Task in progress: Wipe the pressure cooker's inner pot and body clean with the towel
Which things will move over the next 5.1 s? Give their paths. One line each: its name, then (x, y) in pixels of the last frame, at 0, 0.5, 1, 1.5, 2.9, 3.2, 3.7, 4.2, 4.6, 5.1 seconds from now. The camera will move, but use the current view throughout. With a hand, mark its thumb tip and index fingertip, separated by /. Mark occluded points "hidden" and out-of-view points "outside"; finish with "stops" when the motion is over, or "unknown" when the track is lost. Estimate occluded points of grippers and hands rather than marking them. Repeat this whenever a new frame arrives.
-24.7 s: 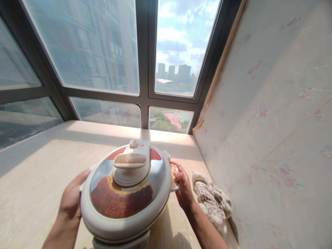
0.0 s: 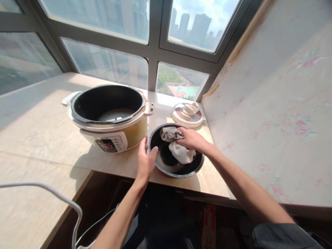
black-lined inner pot: (175, 152) (173, 147) (175, 147) (176, 149) (173, 152) (172, 149) (176, 145) (175, 155) stops
off-white towel: (177, 145) (170, 160) (182, 150) (170, 160) (165, 131) (186, 139) (170, 163) (151, 150) (136, 150) (144, 157)
left hand: (156, 147)/(147, 136) (156, 150)/(150, 134) (156, 151)/(151, 134) (156, 147)/(150, 134) (156, 149)/(151, 136) (156, 146)/(149, 136) (152, 143)/(152, 137) (132, 149)/(149, 143) (123, 165)/(122, 150) (133, 158)/(131, 151)
right hand: (179, 141)/(177, 134) (163, 158)/(158, 151) (177, 147)/(175, 149) (158, 152)/(155, 149) (170, 126)/(164, 122) (196, 135)/(188, 130) (180, 164)/(171, 152) (158, 145)/(160, 121) (134, 166)/(124, 140) (175, 158)/(176, 135)

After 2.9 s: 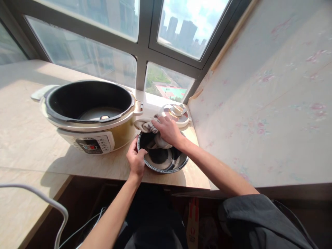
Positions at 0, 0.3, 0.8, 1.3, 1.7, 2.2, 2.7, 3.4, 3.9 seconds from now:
black-lined inner pot: (163, 151) (162, 148) (166, 144) (165, 153) (165, 153) (165, 153) (168, 149) (173, 148) (172, 148)
off-white towel: (155, 131) (174, 139) (159, 162) (141, 150) (126, 150) (133, 158) (141, 164) (151, 171) (151, 170)
left hand: (146, 149)/(140, 136) (146, 146)/(139, 136) (141, 143)/(141, 137) (121, 150)/(139, 144) (111, 166)/(109, 150) (121, 159)/(118, 152) unknown
right hand: (159, 127)/(153, 122) (183, 135)/(176, 130) (169, 162)/(161, 151) (148, 145)/(151, 122) (124, 166)/(113, 140) (164, 157)/(165, 135) (185, 156)/(185, 139) (187, 143)/(191, 135) (189, 159)/(188, 146)

